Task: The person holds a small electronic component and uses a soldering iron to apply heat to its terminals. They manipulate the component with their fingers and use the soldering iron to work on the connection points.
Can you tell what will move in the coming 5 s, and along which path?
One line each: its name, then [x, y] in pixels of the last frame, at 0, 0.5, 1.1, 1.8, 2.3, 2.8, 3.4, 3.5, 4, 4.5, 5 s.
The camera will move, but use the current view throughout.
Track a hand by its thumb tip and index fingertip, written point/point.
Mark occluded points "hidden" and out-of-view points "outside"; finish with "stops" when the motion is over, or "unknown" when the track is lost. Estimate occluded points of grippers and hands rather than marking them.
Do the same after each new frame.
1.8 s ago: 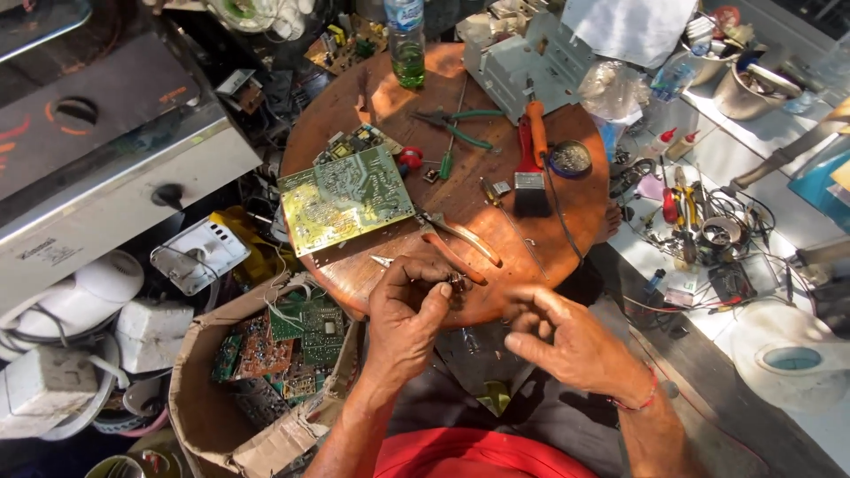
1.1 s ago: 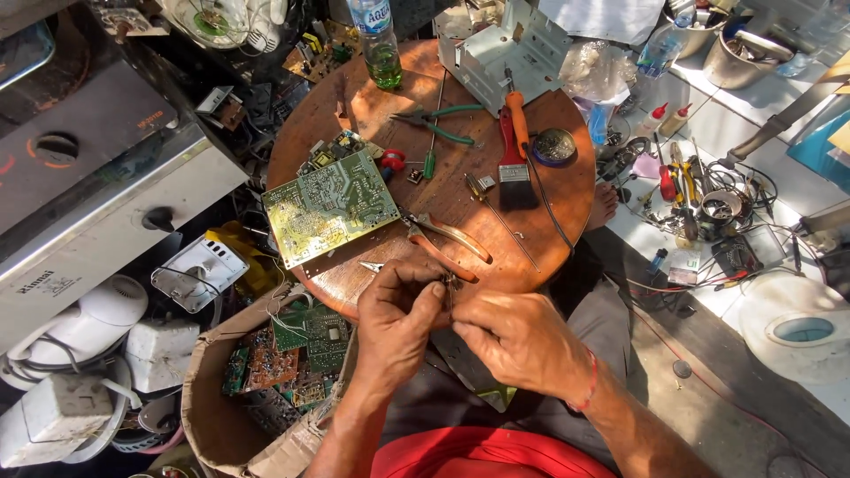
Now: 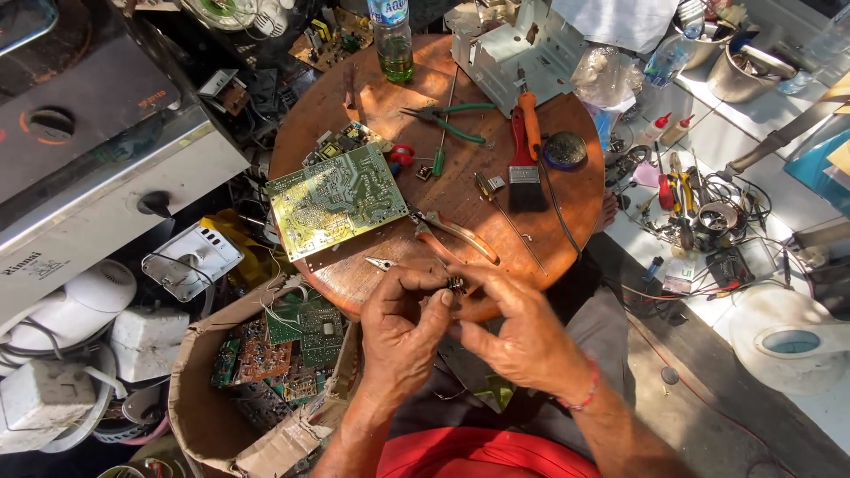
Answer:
small transformer with yellow tape: [454, 283] [460, 307] [442, 296] [423, 279] [434, 287] [433, 274] [427, 271] [394, 272] hidden hidden hidden
thin copper wire: hidden hidden hidden hidden hidden [447, 313] [485, 326] [521, 323] [619, 282] [577, 292] [543, 316]
left hand: [445, 293]/[441, 286] [453, 319]/[448, 312] [433, 305]/[430, 298] [415, 292]/[411, 285] [428, 303]/[423, 292] [427, 291]/[426, 285] [416, 281]/[417, 275] [409, 268]/[407, 263] [422, 284]/[420, 280] [485, 333]/[492, 298] [523, 358]/[523, 359]
right hand: [450, 324]/[452, 271] [478, 281]/[479, 285] [461, 354]/[468, 357] [480, 375]/[480, 360] [448, 324]/[444, 316] [462, 325]/[459, 324] [499, 314]/[495, 318] [565, 312]/[551, 309] [747, 320]/[719, 311] [597, 310]/[581, 309] [568, 306]/[559, 301]

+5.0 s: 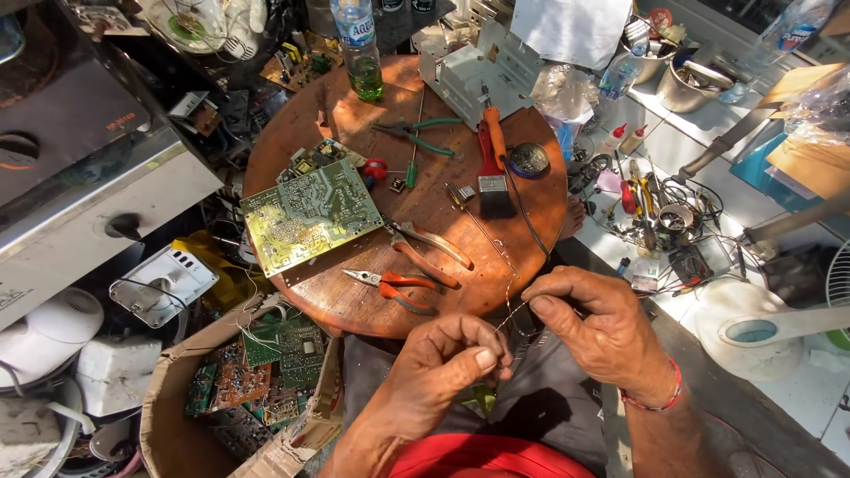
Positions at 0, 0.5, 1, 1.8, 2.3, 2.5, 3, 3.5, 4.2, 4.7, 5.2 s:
thin copper wire: [513, 312] [478, 334] [468, 349] [462, 342] [458, 338] [457, 336] [499, 308] [479, 334] [472, 369] [456, 337] [478, 315]
left hand: [495, 352]/[496, 354] [462, 334]/[471, 322] [429, 317]/[432, 302] [454, 331]/[460, 323] [430, 351]/[453, 349] [392, 316]/[399, 271] [383, 316]/[387, 283] [395, 329]/[400, 261] [445, 382]/[481, 343] [437, 351]/[456, 318] [470, 342]/[476, 322]
right hand: [535, 301]/[527, 298] [484, 365]/[486, 367] [486, 373]/[478, 339] [482, 369]/[474, 362] [473, 363]/[478, 349] [469, 357]/[468, 331] [556, 315]/[551, 299] [526, 362]/[518, 355] [508, 350]/[500, 354] [485, 365]/[482, 364] [494, 377]/[488, 365]

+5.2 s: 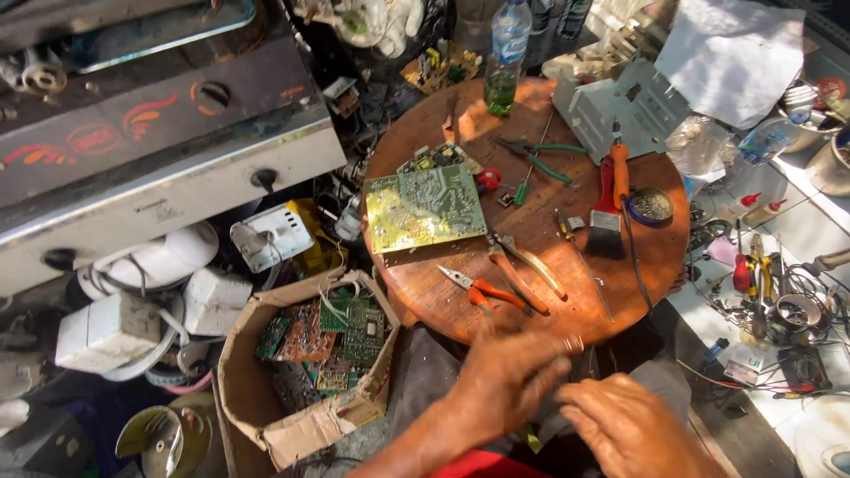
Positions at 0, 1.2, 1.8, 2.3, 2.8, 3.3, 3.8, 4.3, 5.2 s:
thin copper wire: [572, 348] [581, 386] [574, 369] [568, 354] [562, 356] [553, 346] [544, 331] [549, 337] [567, 404]
left hand: [567, 371]/[578, 353] [542, 403]/[561, 408] [547, 367]/[557, 348] [562, 368]/[569, 361] [558, 364]/[559, 364] [559, 358]/[554, 368] [539, 338]/[536, 331] [512, 358]/[534, 325] [542, 402]/[538, 407]
right hand: [571, 416]/[565, 401] [616, 365]/[601, 359] [562, 411]/[552, 399] [571, 401]/[565, 385] [569, 376]/[570, 368] [565, 352]/[559, 342] [555, 334]/[554, 334] [567, 336]/[569, 336] [563, 381]/[569, 392]

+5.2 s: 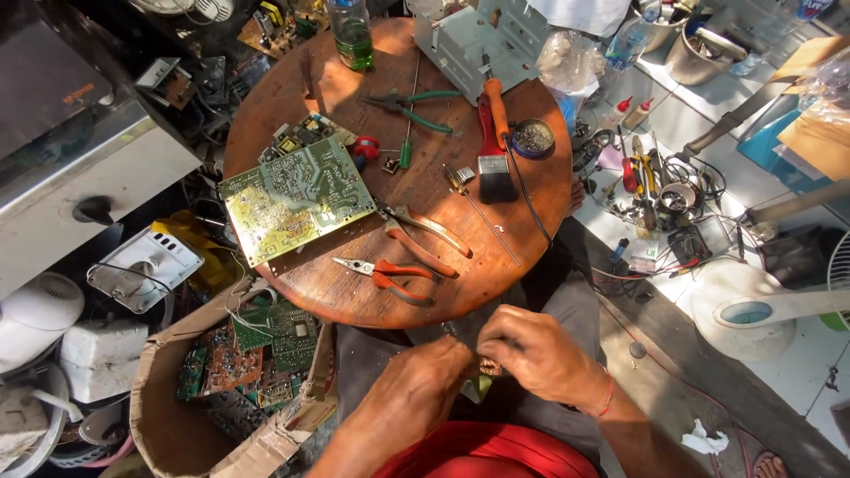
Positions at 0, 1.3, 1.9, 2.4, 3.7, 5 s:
small transformer with yellow tape: hidden hidden hidden hidden [356, 257] [374, 303]
cutting pliers with worn orange handles: [420, 235] [420, 235] [420, 235] [420, 235] [420, 235] [453, 349]
thin copper wire: [487, 365] [686, 363] hidden hidden hidden hidden
left hand: [464, 372]/[460, 379] [435, 404]/[425, 359] [444, 395]/[440, 359] [338, 304]/[328, 277] [374, 269]/[359, 250] [385, 312]/[370, 294]
right hand: [480, 343]/[489, 352] [695, 362]/[688, 362] [657, 369]/[663, 376] [489, 247]/[484, 245] [448, 231]/[442, 220] [461, 386]/[439, 362]

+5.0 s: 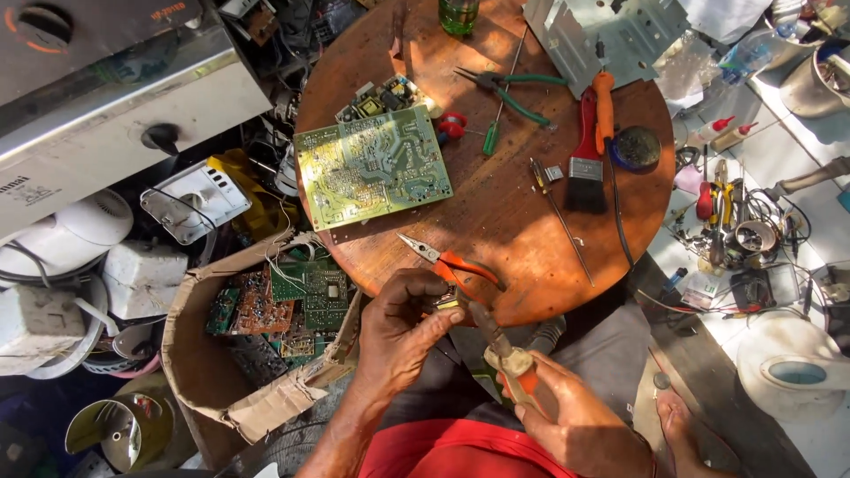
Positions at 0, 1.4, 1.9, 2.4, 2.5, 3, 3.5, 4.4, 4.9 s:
small transformer with yellow tape: [446, 300] [458, 326] [461, 322] [461, 341] [467, 341] [472, 325] [475, 331] [487, 327] [508, 348]
cutting pliers with worn orange handles: [509, 358] [511, 379] [509, 391] [508, 410] [512, 417] [544, 396] [533, 381] [551, 372] [554, 316]
left hand: [457, 313]/[442, 289] [457, 336]/[460, 309] [458, 318]/[448, 338] [455, 335]/[440, 355] [459, 334]/[443, 356] [463, 318]/[467, 345] [470, 334]/[473, 343] [497, 350]/[484, 316] [518, 367]/[519, 333]
right hand: [514, 401]/[492, 369] [537, 429]/[507, 362] [527, 445]/[500, 365] [516, 466]/[507, 387] [524, 469]/[503, 394] [557, 439]/[532, 400] [552, 431]/[546, 349] [538, 415]/[521, 357] [517, 348]/[531, 306]

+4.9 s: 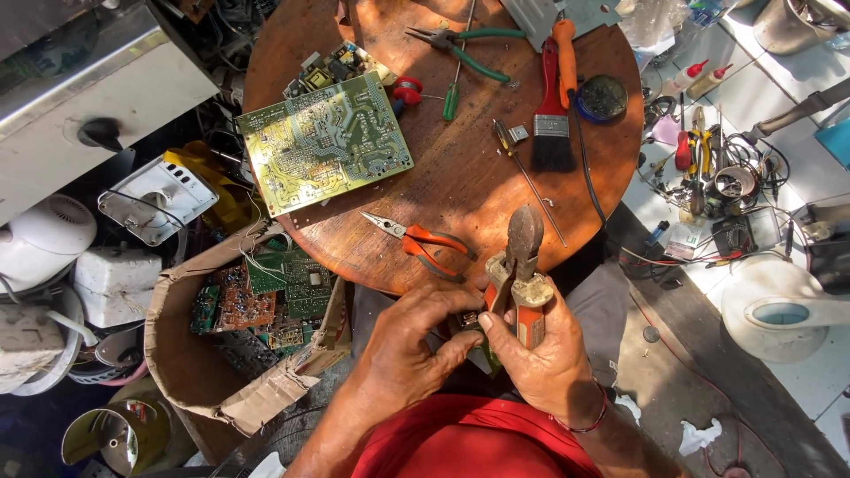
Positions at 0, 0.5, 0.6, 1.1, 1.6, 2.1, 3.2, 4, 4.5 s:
small transformer with yellow tape: [470, 319] [440, 308] [435, 307] [448, 303] [441, 291] [414, 265] [402, 282] [425, 302] [431, 303]
cutting pliers with worn orange handles: [521, 281] [489, 214] [487, 211] [494, 219] [494, 219] [494, 219] [500, 263] [511, 305] [516, 308]
strip of yellow tape: hidden hidden hidden hidden [475, 300] [482, 320] hidden hidden hidden
left hand: [481, 337]/[481, 302] [443, 322]/[434, 303] [438, 321]/[425, 303] [451, 319]/[446, 292] [442, 304]/[420, 295] [407, 277]/[396, 250] [407, 295]/[384, 273] [426, 312]/[422, 299] [432, 312]/[438, 292]
right hand: [486, 317]/[498, 274] [474, 241]/[486, 201] [472, 236]/[484, 198] [461, 311]/[458, 299] [507, 298]/[504, 289] [500, 330]/[508, 318] [497, 305]/[491, 258] [546, 341]/[526, 264] [554, 342]/[532, 267]

